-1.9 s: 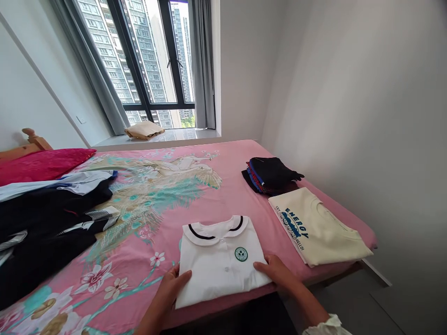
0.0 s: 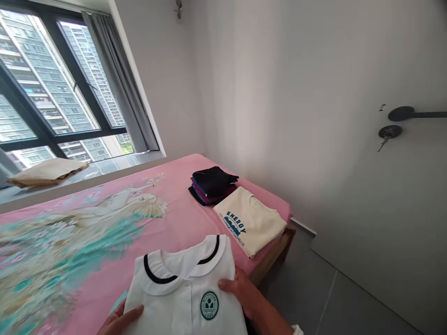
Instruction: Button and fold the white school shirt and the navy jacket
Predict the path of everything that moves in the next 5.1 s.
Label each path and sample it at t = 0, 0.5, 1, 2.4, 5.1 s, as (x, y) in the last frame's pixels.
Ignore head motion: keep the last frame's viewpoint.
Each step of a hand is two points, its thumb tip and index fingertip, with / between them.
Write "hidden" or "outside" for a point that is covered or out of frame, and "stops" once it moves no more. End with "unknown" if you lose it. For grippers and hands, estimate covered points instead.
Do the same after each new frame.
white school shirt with green badge: (185, 298) (251, 214) (250, 218) (246, 206) hidden
left hand: (153, 292)/(154, 278) (231, 185)/(232, 182) (231, 194)/(232, 195) (248, 220)/(242, 208) unknown
right hand: (220, 284)/(214, 270) (272, 221)/(277, 220) (266, 221)/(272, 224) (258, 207)/(257, 196) outside

